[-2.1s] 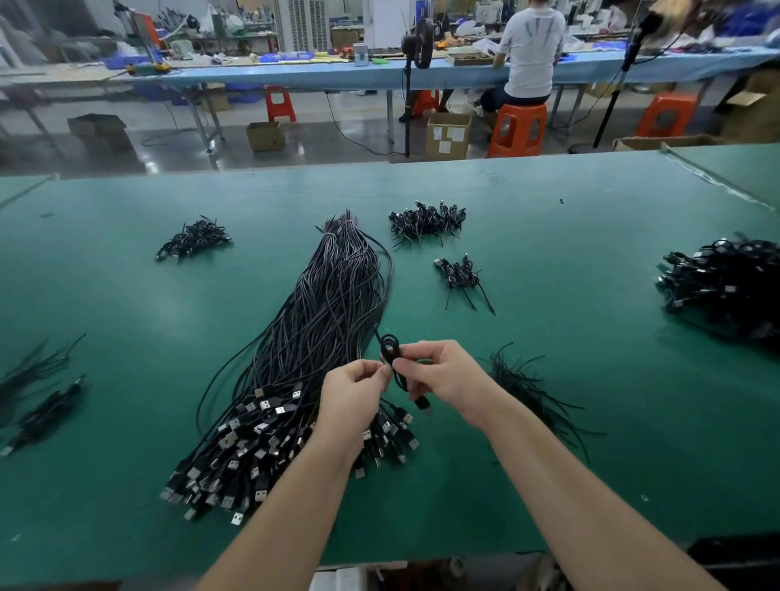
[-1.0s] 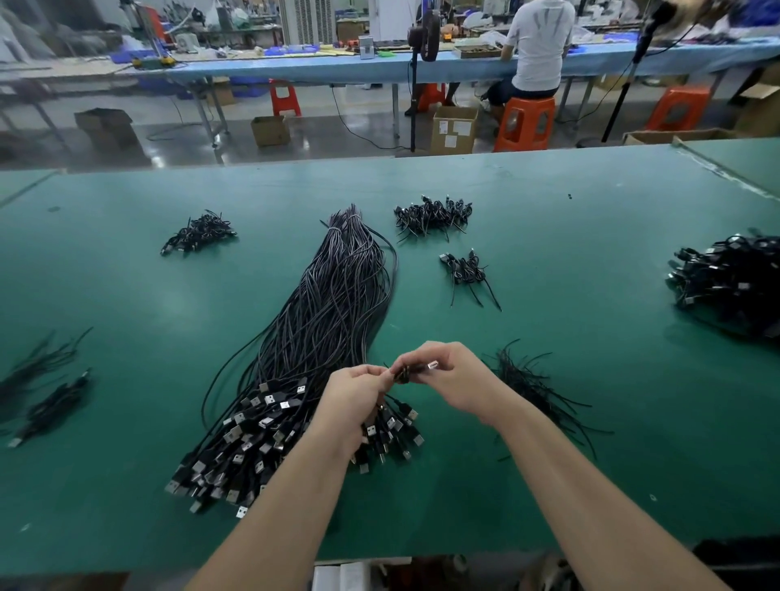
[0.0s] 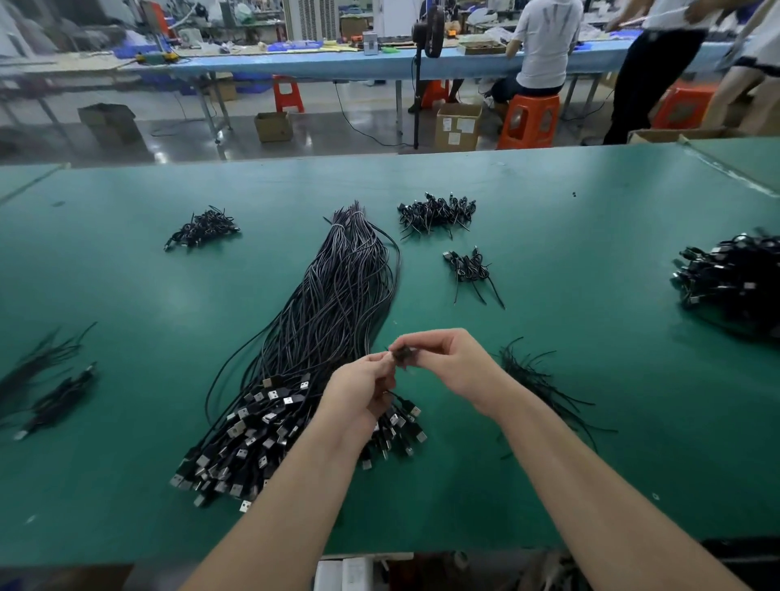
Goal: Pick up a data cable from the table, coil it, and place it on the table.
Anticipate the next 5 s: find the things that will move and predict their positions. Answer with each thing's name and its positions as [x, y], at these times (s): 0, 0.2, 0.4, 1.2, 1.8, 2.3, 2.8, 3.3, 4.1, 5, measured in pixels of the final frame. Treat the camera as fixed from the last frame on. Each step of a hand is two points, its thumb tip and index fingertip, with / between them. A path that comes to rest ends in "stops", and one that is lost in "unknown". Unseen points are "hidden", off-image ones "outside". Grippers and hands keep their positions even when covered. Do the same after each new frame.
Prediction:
black USB data cable: [403, 356] [403, 351] [404, 347] [401, 350] [401, 347] [410, 344] [412, 357] [409, 355] [421, 347] [421, 351]
left hand: [393, 362]/[398, 360] [393, 355]/[400, 358] [390, 344]/[394, 346] [387, 347]/[392, 352] [395, 356]/[398, 361] [397, 339]/[400, 344] [398, 360]/[403, 361] [395, 350]/[399, 351] [401, 343]/[405, 343] [396, 341]/[400, 341]
right hand: [408, 356]/[388, 349] [413, 347]/[393, 342] [406, 332]/[402, 356] [412, 337]/[404, 352] [402, 352]/[393, 340] [419, 330]/[412, 362] [414, 356]/[395, 349] [410, 350]/[403, 364] [419, 328]/[407, 359] [411, 341]/[399, 366]

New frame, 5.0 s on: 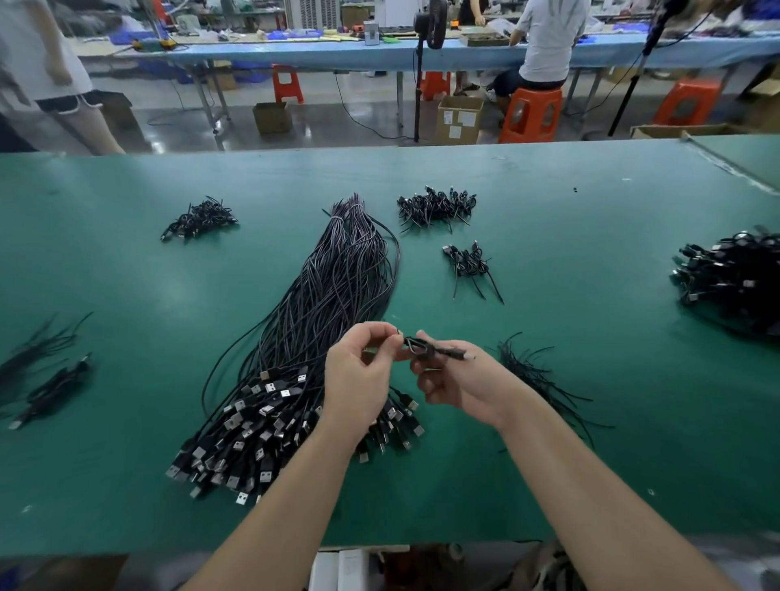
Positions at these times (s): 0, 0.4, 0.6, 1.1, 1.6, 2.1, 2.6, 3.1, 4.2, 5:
black USB data cable: [422, 347] [411, 343] [413, 351] [418, 349] [412, 346] [413, 336] [410, 307] [430, 265] [450, 258] [450, 258]
left hand: [396, 337]/[400, 337] [398, 341]/[402, 346] [400, 345]/[403, 354] [398, 345]/[405, 344] [397, 345]/[402, 351] [401, 351]/[413, 364] [404, 319]/[406, 322] [432, 276]/[426, 286] [346, 324]/[323, 303] [348, 352]/[320, 322]
right hand: [412, 336]/[399, 362] [411, 349]/[400, 338] [414, 359]/[400, 345] [420, 332]/[406, 365] [407, 349]/[401, 337] [412, 337]/[405, 332] [425, 369]/[429, 351] [428, 374]/[429, 360] [426, 368]/[429, 352] [359, 378]/[376, 392]

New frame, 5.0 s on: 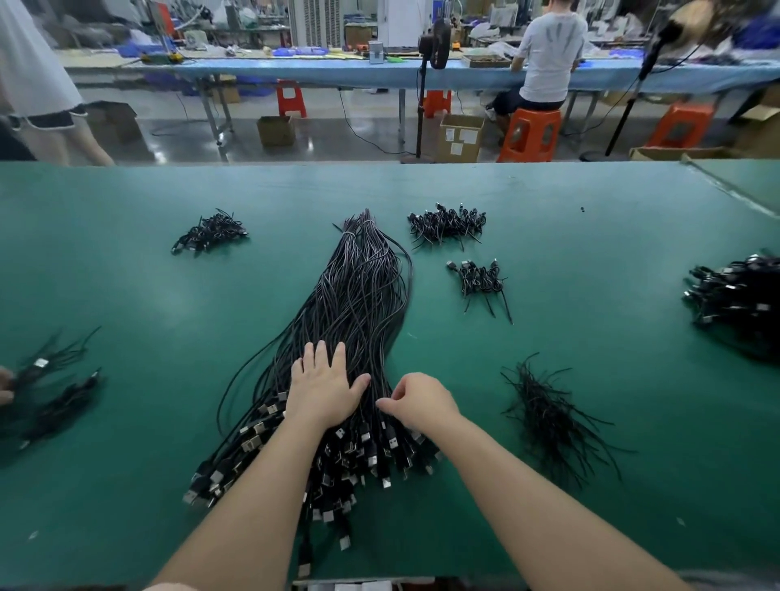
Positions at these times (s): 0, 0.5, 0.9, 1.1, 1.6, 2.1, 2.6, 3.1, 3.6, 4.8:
black USB data cable: hidden [385, 347] [391, 339] [402, 347] [408, 335] [414, 308] [436, 289] [421, 256] [404, 310] [410, 366]
left hand: [365, 370]/[336, 339] [365, 370]/[336, 339] [364, 371]/[337, 339] [364, 370]/[337, 340] [351, 366]/[350, 324] [381, 328]/[383, 347] [326, 328]/[329, 338] [284, 274]/[307, 274] [360, 325]/[373, 285] [419, 327]/[452, 346]
right hand: [378, 398]/[394, 412] [382, 377]/[388, 389] [400, 368]/[393, 387] [426, 399]/[422, 403] [437, 389]/[425, 398] [476, 277]/[494, 307] [593, 243]/[612, 253] [554, 272]/[551, 277] [466, 316]/[459, 316] [420, 332]/[408, 346]

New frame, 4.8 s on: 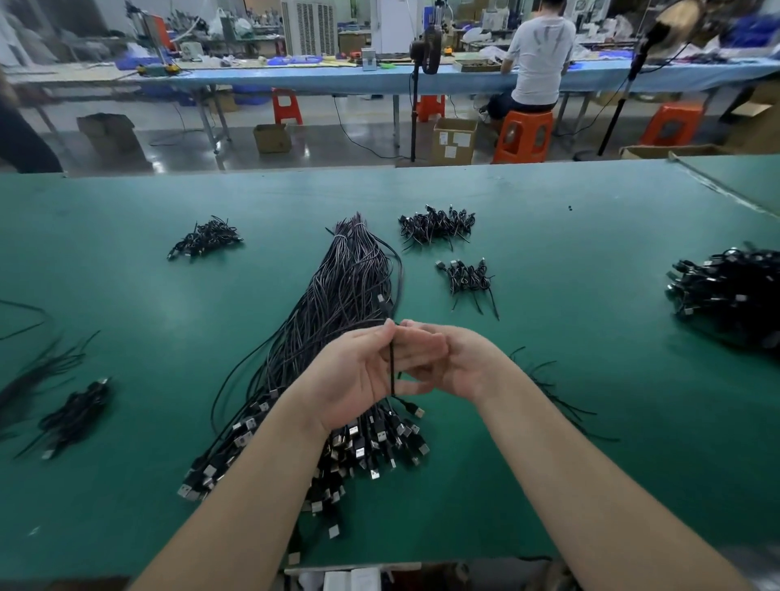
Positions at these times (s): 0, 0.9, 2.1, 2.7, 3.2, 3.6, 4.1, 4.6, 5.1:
black USB data cable: [392, 359] [382, 331] [377, 335] [395, 367] [407, 367] [393, 360] [366, 339] [361, 342] [356, 344]
left hand: [398, 321]/[431, 339] [356, 321]/[384, 315] [353, 291]/[380, 282] [399, 336]/[427, 336] [399, 357]/[426, 356] [377, 341]/[401, 337] [336, 313]/[360, 308] [332, 311]/[354, 304] [326, 309]/[349, 298]
right hand: [402, 327]/[392, 341] [395, 306]/[384, 315] [377, 365]/[371, 372] [397, 340]/[394, 359] [415, 301]/[404, 308] [409, 310]/[396, 317] [413, 341]/[399, 346] [401, 363]/[390, 366] [387, 373]/[375, 373]

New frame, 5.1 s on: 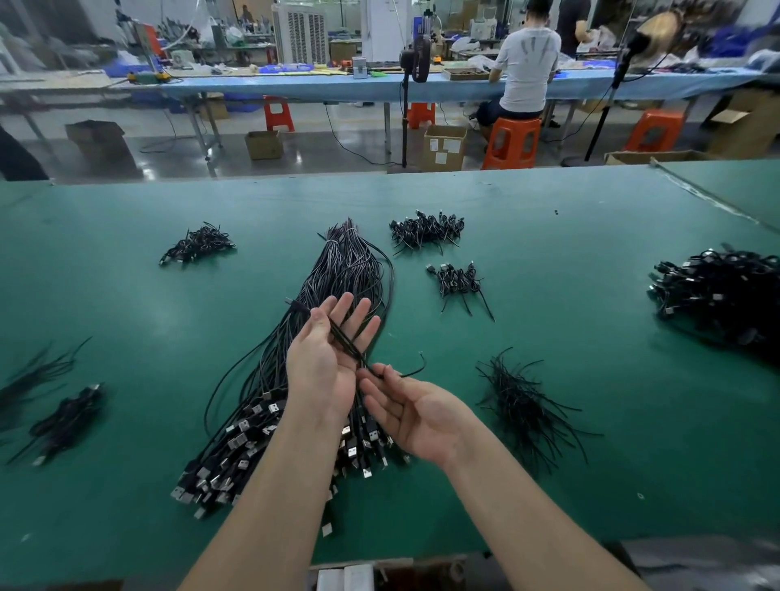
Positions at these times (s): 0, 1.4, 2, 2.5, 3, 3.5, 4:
black USB data cable: [347, 345] [360, 346] [370, 351] [367, 342] [394, 352] [389, 355] [395, 362]
left hand: [318, 311]/[340, 301] [346, 323]/[364, 320] [367, 327]/[377, 328] [368, 329]/[384, 320] [400, 343]/[419, 336] [398, 352]/[414, 349] [397, 357]/[405, 364]
right hand: [378, 372]/[366, 373] [382, 354]/[377, 350] [407, 346]/[393, 344] [399, 386]/[393, 378] [386, 382]/[377, 348] [391, 386]/[384, 368] [394, 388]/[392, 391]

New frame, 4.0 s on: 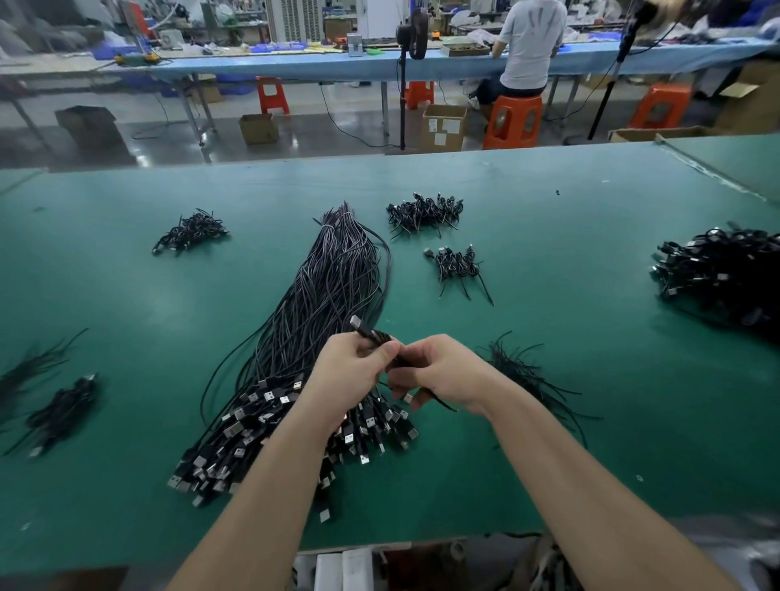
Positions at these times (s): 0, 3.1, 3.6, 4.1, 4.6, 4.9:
black USB data cable: [390, 349] hidden hidden hidden [411, 358] [412, 357]
thin black twist tie: hidden hidden hidden [438, 320] [405, 364] [409, 369]
left hand: [393, 343]/[400, 350] [472, 363]/[477, 362] [467, 360]/[473, 363] [428, 326]/[433, 324] [390, 363]/[400, 361] [397, 365]/[402, 364]

